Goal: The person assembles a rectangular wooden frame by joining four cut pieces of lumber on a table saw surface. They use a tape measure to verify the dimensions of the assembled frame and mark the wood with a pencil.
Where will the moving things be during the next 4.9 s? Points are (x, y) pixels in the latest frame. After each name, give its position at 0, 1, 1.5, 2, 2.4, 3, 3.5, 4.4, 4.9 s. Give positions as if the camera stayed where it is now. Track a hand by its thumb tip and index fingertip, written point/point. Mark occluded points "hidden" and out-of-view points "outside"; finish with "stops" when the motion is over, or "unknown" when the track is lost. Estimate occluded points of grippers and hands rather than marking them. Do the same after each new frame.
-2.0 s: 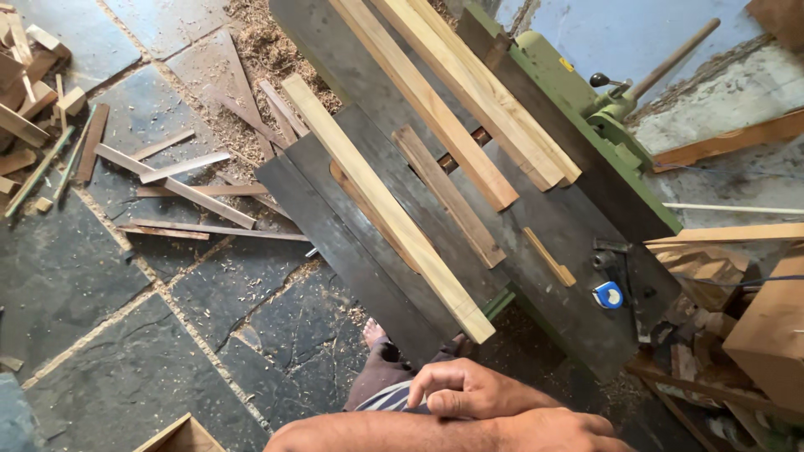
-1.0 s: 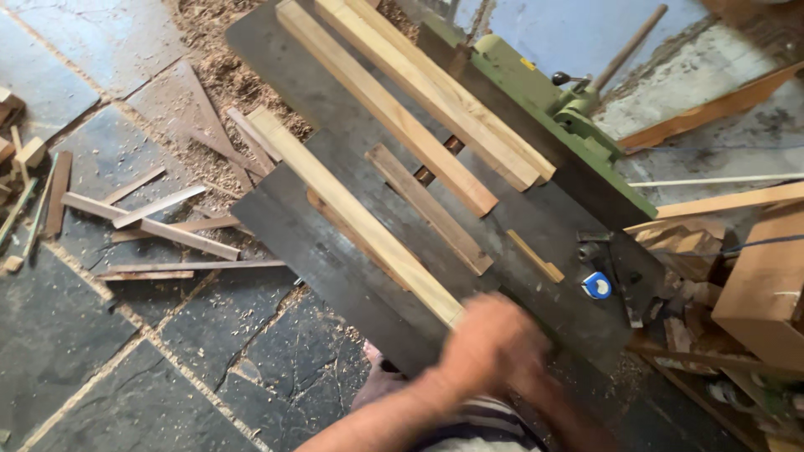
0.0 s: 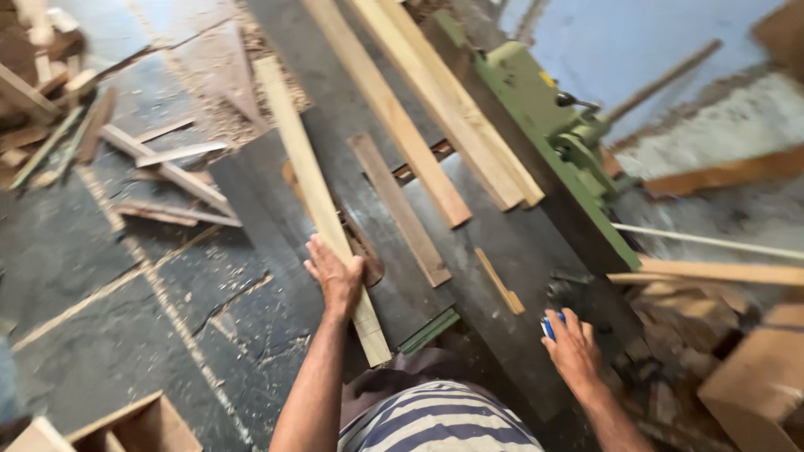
long pale yellow wooden beam: (320, 207) (308, 290) (250, 252) (233, 223) (239, 214) (222, 167) (205, 136) (221, 115) (210, 96)
short dark brown wooden slat: (400, 210) (400, 210) (400, 210) (395, 194) (390, 201) (405, 219) (402, 224) (390, 203) (387, 199)
blue and white tape measure: (551, 326) (522, 315) (499, 308) stops
left hand: (360, 259)/(315, 238) (319, 344)/(282, 327) (248, 303)/(222, 298) (224, 284)/(198, 257) (241, 254)/(218, 231) (202, 204)/(191, 176) (258, 148)/(253, 114) (312, 145)/(319, 112) (303, 142)/(317, 104)
right hand: (543, 342)/(548, 312) (507, 326)/(525, 303) (450, 289)/(463, 271) (394, 253)/(406, 224) (392, 256)/(404, 231) (402, 256)/(422, 233) (376, 231)/(405, 214) (358, 183)/(385, 170) (356, 182)/(380, 165)

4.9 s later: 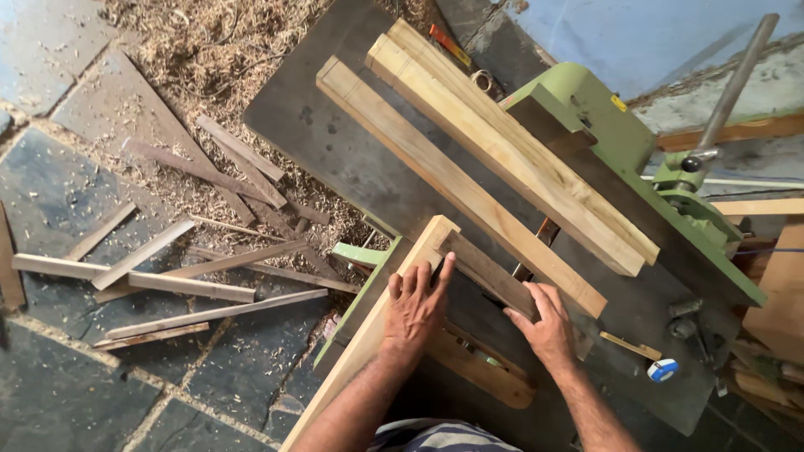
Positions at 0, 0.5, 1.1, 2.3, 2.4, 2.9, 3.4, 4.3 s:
short dark brown wooden slat: (513, 291) (513, 289) (513, 288) (516, 286) (517, 286) (513, 285) (527, 292) (530, 298)
left hand: (436, 293)/(448, 254) (434, 292)/(444, 254) (433, 293)/(443, 254) (433, 291)/(443, 251) (435, 291)/(443, 250) (438, 285)/(446, 247) (421, 265)/(441, 244) (408, 255)/(441, 245)
right hand: (508, 311)/(526, 283) (508, 309)/(526, 280) (509, 308)/(526, 277) (511, 306)/(526, 273) (510, 306)/(526, 273) (509, 305)/(526, 271) (508, 302)/(524, 269) (503, 302)/(520, 266)

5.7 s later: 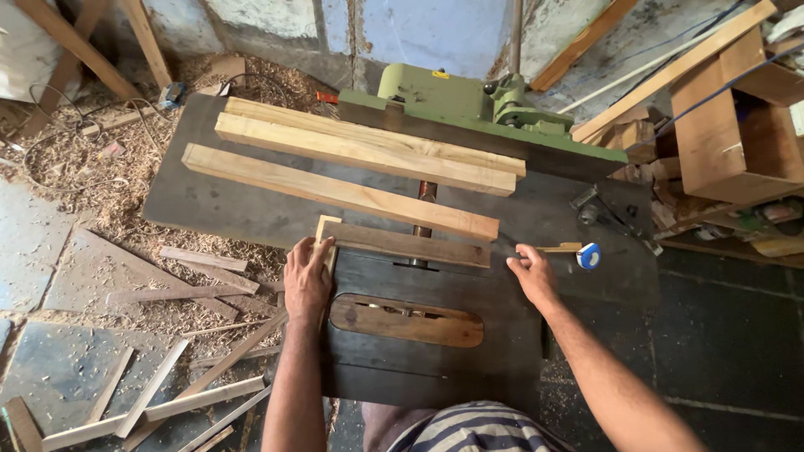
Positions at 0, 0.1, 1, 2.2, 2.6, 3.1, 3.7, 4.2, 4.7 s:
long pale yellow wooden beam: (308, 333) (310, 332) (294, 427) stops
long orange-tan wooden beam: (339, 192) (339, 192) (354, 186) (516, 188) (508, 335) (495, 378) (491, 371) (489, 371) (475, 368)
left hand: (319, 260)/(327, 237) (320, 262)/(327, 238) (279, 314)/(273, 295) (506, 239)/(487, 186) (510, 412)/(474, 349) outside/(466, 411) (505, 450)/(468, 409) (500, 451)/(465, 410) (488, 435)/(452, 395)
right hand: (509, 261)/(518, 246) (506, 253)/(517, 236) (482, 234)/(487, 206) (560, 352)/(557, 319) (617, 222)/(604, 194) (492, 253)/(491, 236) (478, 260)/(475, 235) (484, 258)/(480, 230) (488, 260)/(483, 233)

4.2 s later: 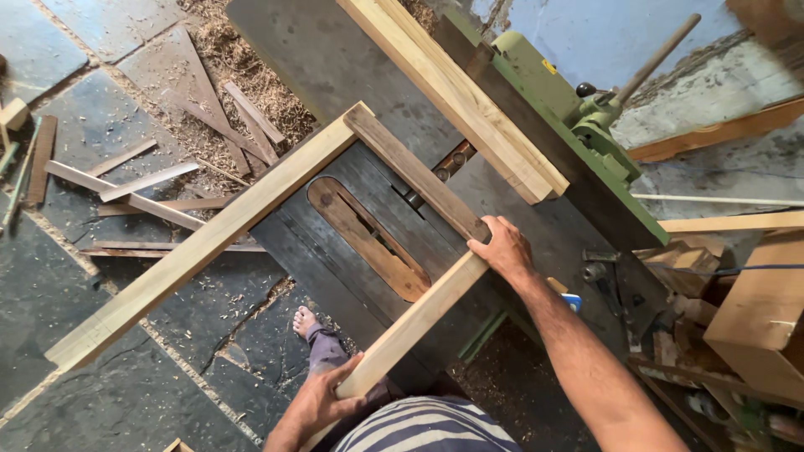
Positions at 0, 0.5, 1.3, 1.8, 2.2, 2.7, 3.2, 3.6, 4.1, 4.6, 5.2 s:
long orange-tan wooden beam: (402, 335) (393, 324) (396, 326) (398, 329) (395, 327) (384, 333) stops
left hand: (360, 404)/(358, 353) (360, 382)/(357, 331) (369, 388)/(364, 335) (371, 389)/(364, 334) (366, 383)/(362, 332) (365, 373)/(356, 334) (365, 383)/(358, 329) stops
right hand: (470, 242)/(485, 218) (472, 245)/(486, 222) (471, 247)/(485, 223) (470, 249)/(484, 224) (470, 248)/(484, 224) (490, 235)/(489, 228) (483, 242)/(484, 230) (475, 245)/(482, 231) (466, 250)/(480, 229) (466, 250)/(481, 228) (475, 253)/(481, 232)

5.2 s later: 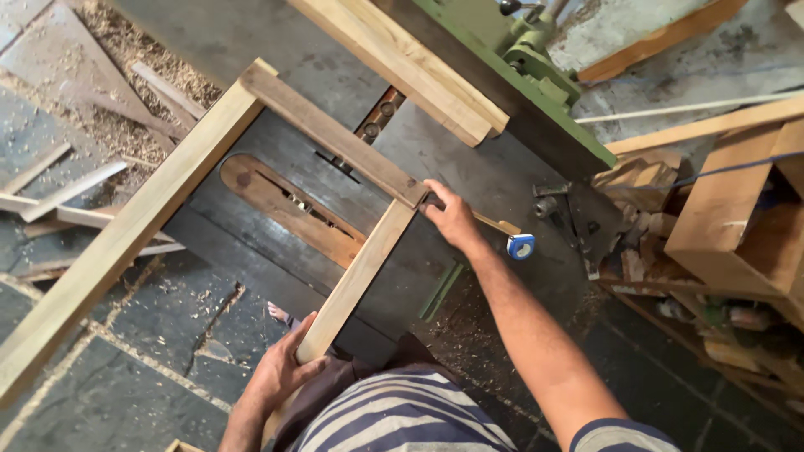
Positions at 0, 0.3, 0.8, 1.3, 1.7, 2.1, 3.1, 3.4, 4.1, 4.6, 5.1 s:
long orange-tan wooden beam: (339, 308) (350, 293) (384, 262) (384, 261) (388, 258) (388, 257) (384, 261) (367, 284) (324, 333) (340, 331) (345, 325)
left hand: (324, 363)/(310, 311) (353, 263)/(333, 246) (396, 177)/(393, 187) (394, 176)/(393, 184) (393, 176)/(391, 185) (390, 176)/(390, 185) (382, 178)/(378, 190) (385, 186)/(377, 193) (298, 296)/(285, 299) (274, 400)/(271, 396) (307, 289)/(303, 290)
right hand: (424, 208)/(427, 184) (419, 209)/(428, 183) (425, 203)/(437, 178) (427, 206)/(438, 181) (433, 205)/(441, 181) (445, 205)/(444, 183) (448, 199)/(449, 190) (446, 207)/(446, 198) (446, 211)/(447, 203) (450, 214)/(446, 207) (443, 217)/(444, 208)

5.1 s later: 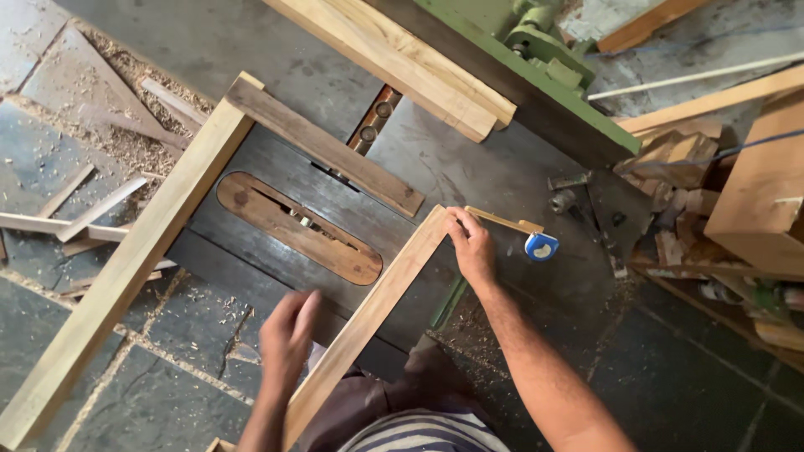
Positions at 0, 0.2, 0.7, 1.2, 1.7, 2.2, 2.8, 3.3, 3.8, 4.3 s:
long orange-tan wooden beam: (354, 335) (359, 333) (359, 321) (359, 314) (361, 312) (339, 341) (329, 351) (320, 346) stops
left hand: (313, 303)/(311, 303) (371, 202)/(357, 199) (355, 172)/(360, 182) (358, 170)/(363, 182) (359, 171)/(364, 182) (310, 337)/(289, 320) outside/(276, 408) (277, 443)/(261, 399) stops
right hand: (449, 221)/(450, 210) (445, 226)/(448, 212) (441, 222)/(444, 205) (433, 211)/(432, 196) (430, 201)/(427, 189) (414, 198)/(417, 194) (413, 201)/(414, 194) stops

